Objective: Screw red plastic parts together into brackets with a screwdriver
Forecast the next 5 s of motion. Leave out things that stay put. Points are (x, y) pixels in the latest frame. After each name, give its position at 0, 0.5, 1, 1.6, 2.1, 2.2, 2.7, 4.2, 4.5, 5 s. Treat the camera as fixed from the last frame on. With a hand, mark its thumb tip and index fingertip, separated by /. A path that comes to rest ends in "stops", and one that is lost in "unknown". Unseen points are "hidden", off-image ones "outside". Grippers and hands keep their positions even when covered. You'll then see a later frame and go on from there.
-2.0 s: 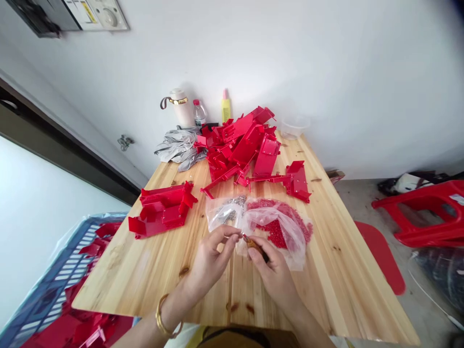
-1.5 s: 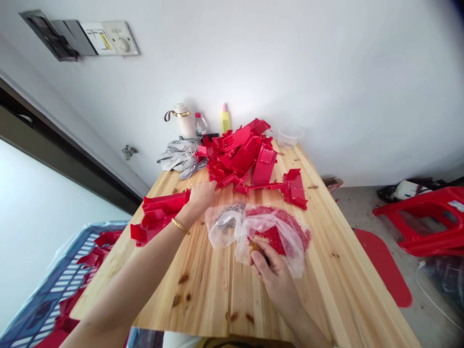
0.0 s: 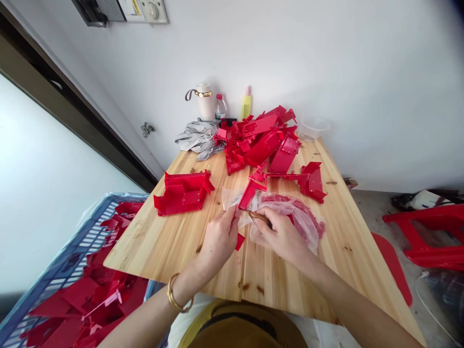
wooden-handled screwdriver: (260, 217) (263, 218) (257, 218) (258, 221) (268, 226) (260, 223) (262, 229) (264, 241) stops
red plastic bracket panel: (244, 204) (243, 212) (245, 214) (247, 218) (248, 220) (248, 221) (249, 225) (244, 222) stops
left hand: (237, 217)/(242, 217) (242, 219)/(246, 213) (243, 222)/(248, 216) (246, 226)/(251, 218) (243, 229)/(248, 226) (244, 229)/(248, 226) (245, 235)/(251, 234) (249, 233)/(251, 229) (249, 232)/(251, 228) (247, 229)/(249, 228)
right hand: (256, 222)/(253, 224) (264, 220)/(259, 221) (270, 222)/(260, 216) (271, 225)/(264, 223) (265, 227)/(262, 227) (268, 228)/(263, 227) (265, 231)/(263, 233) (261, 243)/(255, 236) stops

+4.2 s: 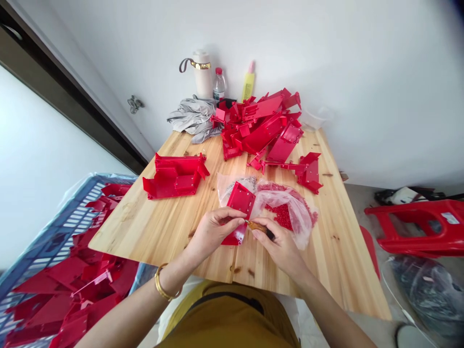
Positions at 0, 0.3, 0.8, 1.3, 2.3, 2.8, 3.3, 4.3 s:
red plastic bracket panel: (238, 209) (238, 209) (238, 209) (238, 209) (238, 209) (238, 209) (238, 209) (240, 219)
left hand: (244, 220)/(247, 217) (244, 219)/(247, 216) (242, 216)/(244, 215) (236, 220)/(241, 218) (243, 220)/(243, 221) (234, 215)/(237, 213) (234, 219)/(237, 216) (237, 222)/(242, 214)

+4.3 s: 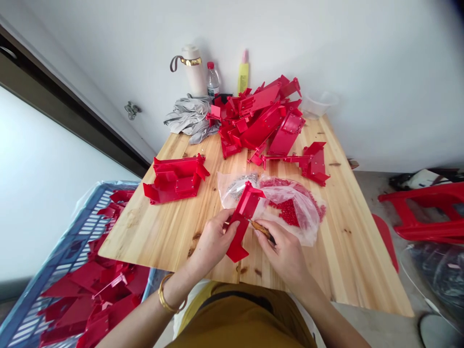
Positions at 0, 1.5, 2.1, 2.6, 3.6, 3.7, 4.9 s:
wooden-handled screwdriver: (262, 230) (269, 237) (299, 238) (297, 238) (283, 232) (284, 228) (265, 221)
red plastic bracket panel: (242, 218) (176, 154) (179, 150) stops
left hand: (239, 222)/(244, 214) (198, 146)/(204, 143) unknown
right hand: (260, 231)/(255, 224) (271, 237)/(260, 240) (298, 240)/(288, 236) (295, 239)/(285, 234) (279, 235)/(272, 227) (280, 229)/(273, 222) (262, 221)/(257, 216)

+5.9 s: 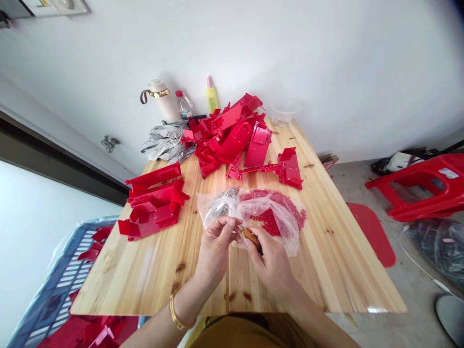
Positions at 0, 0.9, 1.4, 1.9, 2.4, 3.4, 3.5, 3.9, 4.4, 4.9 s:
wooden-handled screwdriver: (252, 238) (293, 230) (270, 210) (255, 215) (237, 224) (283, 257) (285, 257) (280, 255) (263, 244) (263, 246)
red plastic bracket panel: (261, 169) (264, 168) (248, 194) (245, 203) (239, 198) (153, 179) stops
left hand: (235, 222)/(237, 225) (257, 170)/(260, 171) (250, 199)/(253, 190) (239, 212)/(247, 207) (217, 212)/(227, 202) (259, 220)/(260, 226) (258, 219)/(258, 225) (255, 219)/(258, 223) (245, 225)/(247, 227) (242, 233)/(241, 232)
right hand: (249, 240)/(244, 232) (289, 231)/(283, 223) (268, 211)/(260, 203) (259, 218)/(255, 212) (233, 220)/(232, 228) (281, 259)/(273, 257) (282, 260)/(274, 258) (278, 256)/(270, 253) (259, 247)/(253, 238) (259, 249)/(253, 239)

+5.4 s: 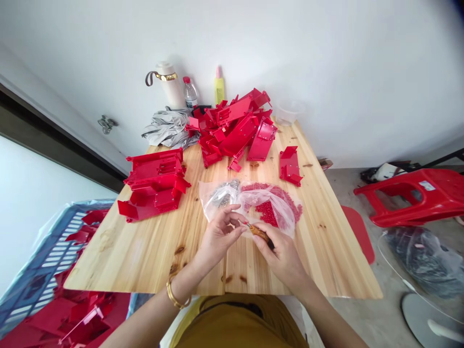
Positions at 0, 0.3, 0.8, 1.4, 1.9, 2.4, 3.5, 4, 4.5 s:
wooden-handled screwdriver: (260, 233) (266, 225) (253, 224) (249, 225) (292, 225) (308, 239) (267, 223) (249, 220) (250, 222)
red plastic bracket panel: (290, 165) (290, 165) (290, 165) (290, 165) (290, 165) (294, 166) (244, 199) (235, 203) (235, 207)
left hand: (244, 226)/(240, 209) (227, 204)/(231, 206) (229, 200)/(230, 203) (235, 211)/(235, 214) (283, 169)/(281, 165) (303, 167)/(295, 163) (249, 219)/(249, 198) (237, 219)/(238, 201) (238, 224)/(237, 206)
right hand: (257, 236)/(250, 227) (262, 227)/(256, 221) (250, 225)/(245, 222) (246, 226)/(240, 220) (288, 227)/(282, 218) (304, 239)/(297, 230) (264, 225)/(259, 213) (256, 224)/(248, 213) (255, 225)/(248, 216)

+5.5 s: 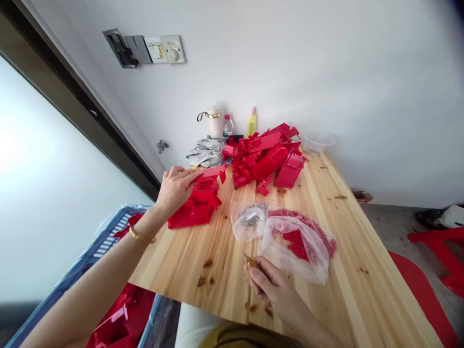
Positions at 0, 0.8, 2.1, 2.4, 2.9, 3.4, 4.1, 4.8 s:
wooden-handled screwdriver: (252, 264) (322, 275) (301, 279) (302, 267) (287, 257) (278, 252) (281, 254) (312, 250)
left hand: (197, 182)/(204, 174) (279, 237)/(281, 241) (286, 259)/(286, 251) (255, 226)/(258, 227) (258, 225)/(259, 227) (266, 237)/(263, 238) (266, 239)/(266, 239) (288, 188)/(288, 182)
right hand: (251, 267)/(249, 279) (320, 277)/(311, 277) (298, 280)/(290, 271) (299, 269)/(292, 264) (282, 257)/(277, 254) (274, 253)/(269, 250) (278, 255)/(272, 249) (308, 254)/(303, 243)

